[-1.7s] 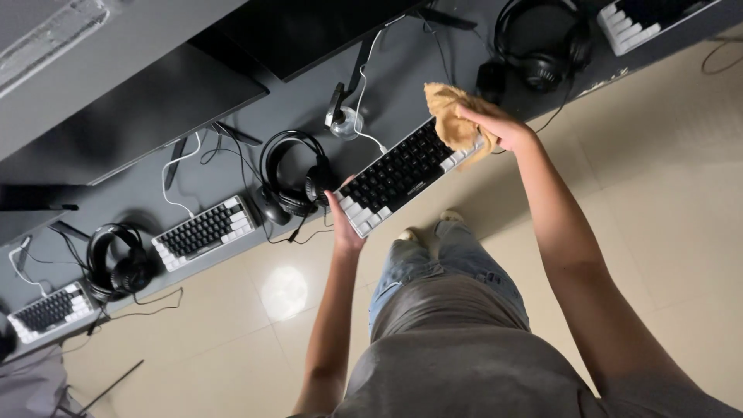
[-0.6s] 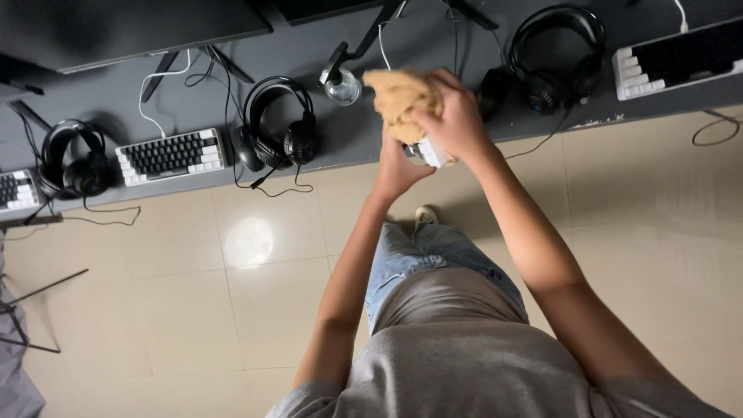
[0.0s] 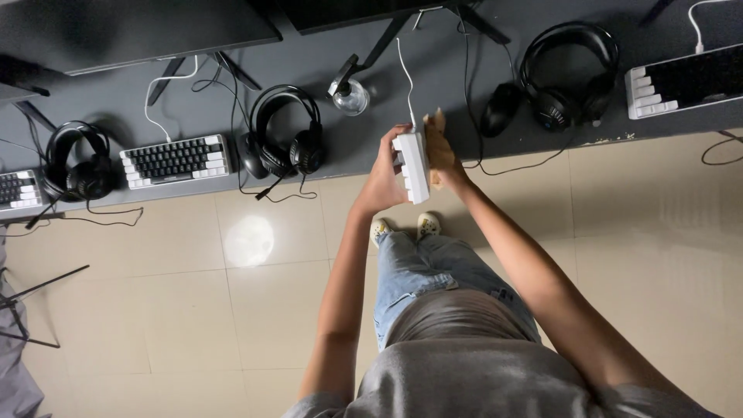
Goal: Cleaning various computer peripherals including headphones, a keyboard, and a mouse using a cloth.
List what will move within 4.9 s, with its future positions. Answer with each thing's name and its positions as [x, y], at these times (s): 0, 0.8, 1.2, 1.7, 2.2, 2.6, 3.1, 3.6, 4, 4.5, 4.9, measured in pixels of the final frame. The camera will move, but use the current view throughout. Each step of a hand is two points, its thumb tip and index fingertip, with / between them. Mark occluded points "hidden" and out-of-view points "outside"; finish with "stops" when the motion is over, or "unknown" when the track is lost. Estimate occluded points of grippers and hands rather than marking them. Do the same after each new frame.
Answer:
black and white keyboard: [412, 165] [378, 154] [375, 149] [389, 139] [393, 132] [388, 131] [390, 122] stops
tan cleaning cloth: [437, 149] [413, 153] [376, 140] [478, 123] [500, 132] [496, 143] [507, 129] [518, 134] [526, 46] [418, 38] [429, 14]
left hand: [428, 195]/[405, 126] [395, 185]/[364, 125] [403, 181]/[371, 129] [417, 165]/[401, 101] [422, 157]/[423, 100] [423, 155]/[422, 97] [466, 67]/[460, 58] [450, 15]/[461, 18] [432, 32]/[444, 30] [439, 65]/[445, 76] [430, 64]/[436, 83]
right hand: [422, 149]/[420, 139] [411, 166]/[408, 156] [375, 152]/[375, 139] [507, 108]/[481, 92] [531, 116]/[500, 107] [523, 127]/[493, 123] [534, 118]/[504, 123] [543, 123]/[518, 125] [553, 41]/[530, 33] [439, 5]/[434, 8] outside

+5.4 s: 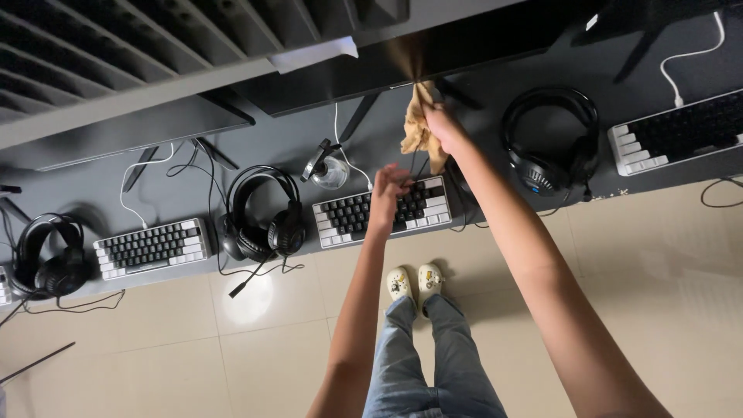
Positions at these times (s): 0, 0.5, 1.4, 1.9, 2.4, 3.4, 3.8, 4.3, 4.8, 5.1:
tan cleaning cloth: [421, 125] [435, 182] [483, 200] [476, 240] [498, 253] [539, 246] [476, 272] [469, 295] [523, 297] [492, 279]
black wired mouse: hidden hidden hidden hidden [479, 304] [479, 287] [472, 288] [475, 246] [500, 267] [481, 259]
left hand: [396, 184]/[396, 164] [419, 150]/[428, 146] [439, 124]/[452, 132] [475, 168]/[488, 169] [465, 183]/[482, 181] [489, 254]/[517, 268] [478, 243]/[510, 245] [448, 222]/[483, 219] [476, 227]/[508, 224] [474, 219]/[501, 220]
right hand: [423, 96]/[414, 97] [437, 161]/[429, 166] [493, 185]/[479, 181] [489, 223]/[470, 215] [505, 271]/[489, 229] [566, 236]/[542, 246] [490, 274]/[501, 259] [471, 308]/[476, 289] [541, 303]/[532, 282] [491, 300]/[488, 288]

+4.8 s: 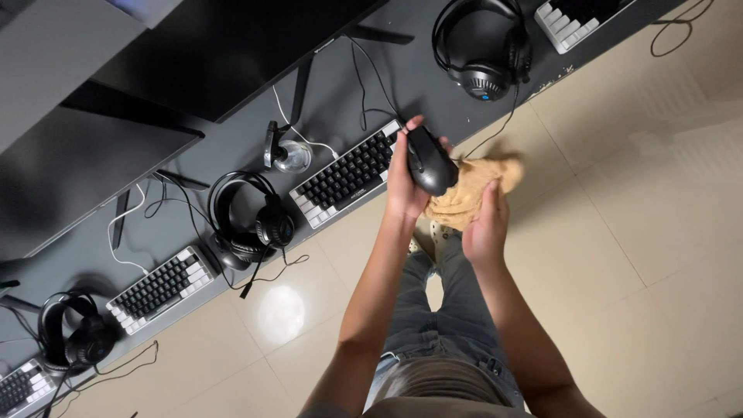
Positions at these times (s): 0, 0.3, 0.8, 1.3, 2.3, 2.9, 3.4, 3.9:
tan cleaning cloth: [472, 189] [445, 187] [436, 150] [479, 171] [482, 161] [437, 148] [418, 125] [406, 174]
black wired mouse: [430, 160] [419, 166] [430, 186] [433, 128] [420, 106] [426, 98] stops
left hand: [399, 134]/[426, 120] [403, 134]/[429, 126] [415, 150]/[436, 146] [428, 99]/[427, 104] [418, 92]/[394, 83] [430, 152]/[424, 149] [404, 143]/[396, 117] [355, 102]/[360, 93]
right hand: [489, 187]/[477, 173] [449, 206]/[445, 197] [448, 155]/[446, 145] [491, 166]/[482, 162] [494, 151]/[479, 153] [450, 148]/[432, 138] [442, 136]/[433, 109] [425, 156]/[411, 161]

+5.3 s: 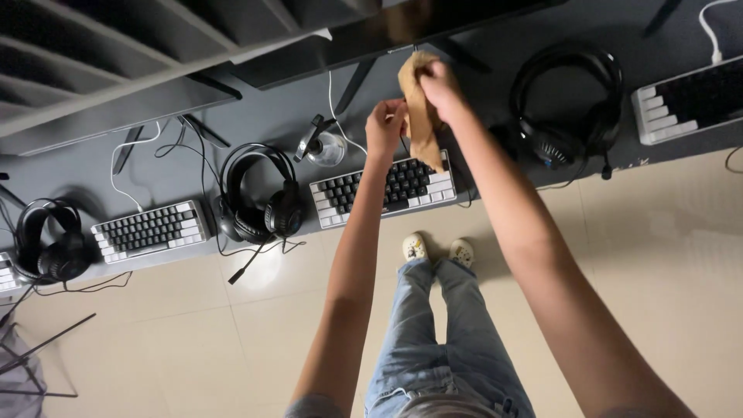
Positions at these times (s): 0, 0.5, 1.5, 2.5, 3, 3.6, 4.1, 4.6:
tan cleaning cloth: [420, 107] [489, 84] [488, 106] [433, 129] [413, 97] [417, 90] [451, 155] [484, 242]
left hand: [402, 104]/[403, 104] [398, 97]/[408, 96] [414, 110]/[423, 96] [421, 109]/[418, 104] [407, 112]/[401, 107] [400, 117]/[405, 114] [427, 134]/[436, 129] [467, 209]/[477, 207]
right hand: [418, 72]/[414, 63] [514, 53]/[504, 47] [507, 90]/[497, 78] [436, 119]/[437, 121] [410, 69]/[408, 73] [416, 50]/[408, 56] [450, 137]/[443, 144] [486, 228]/[475, 226]

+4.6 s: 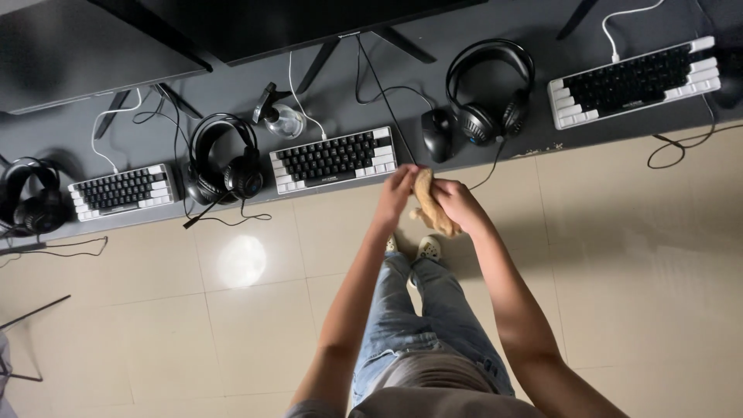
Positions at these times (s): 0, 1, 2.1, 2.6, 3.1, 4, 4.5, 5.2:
tan cleaning cloth: [431, 202] [472, 263] [475, 262] [470, 251] [448, 244] [469, 239] [446, 214] [471, 185]
left hand: [414, 169]/[424, 169] [424, 205]/[428, 201] [397, 167]/[401, 172] [429, 210]/[452, 211] [392, 165]/[402, 173] [405, 180]/[407, 176] [422, 210]/[426, 207] [429, 221]/[436, 226]
right hand: [432, 188]/[423, 188] [475, 248]/[464, 249] [475, 246]/[464, 245] [474, 243]/[466, 237] [449, 235]/[442, 222] [492, 247]/[480, 228] [462, 207]/[447, 198] [481, 170]/[472, 166]

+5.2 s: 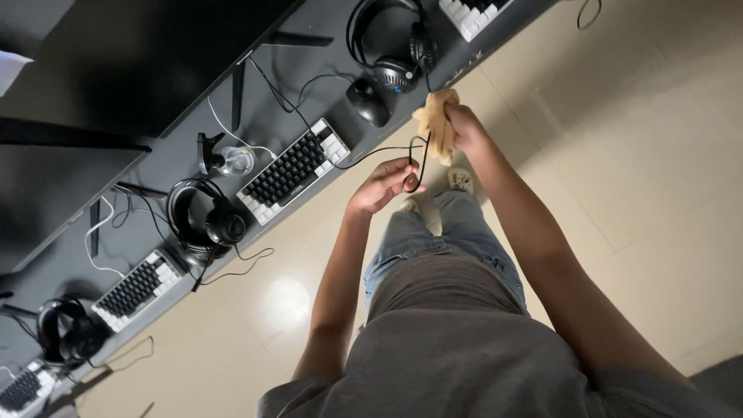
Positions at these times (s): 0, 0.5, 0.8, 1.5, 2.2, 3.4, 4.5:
tan cleaning cloth: [438, 123] [438, 98] [430, 104] [419, 115] [452, 62] [444, 130] [409, 84]
black headset with blue light: [390, 44] [390, 44] [390, 44] [371, 67] [352, 59] [300, 82] [370, 60]
left hand: [407, 169]/[416, 171] [439, 147]/[450, 158] [406, 149]/[392, 153] [416, 58]/[388, 60] [387, 81]/[355, 60] [283, 85]/[277, 54] [372, 80]/[380, 53]
right hand: [441, 105]/[431, 105] [435, 80]/[428, 83] [435, 76]/[424, 86] [417, 99]/[409, 102] [451, 77]/[446, 59] [437, 121]/[442, 129] [415, 107]/[405, 73]

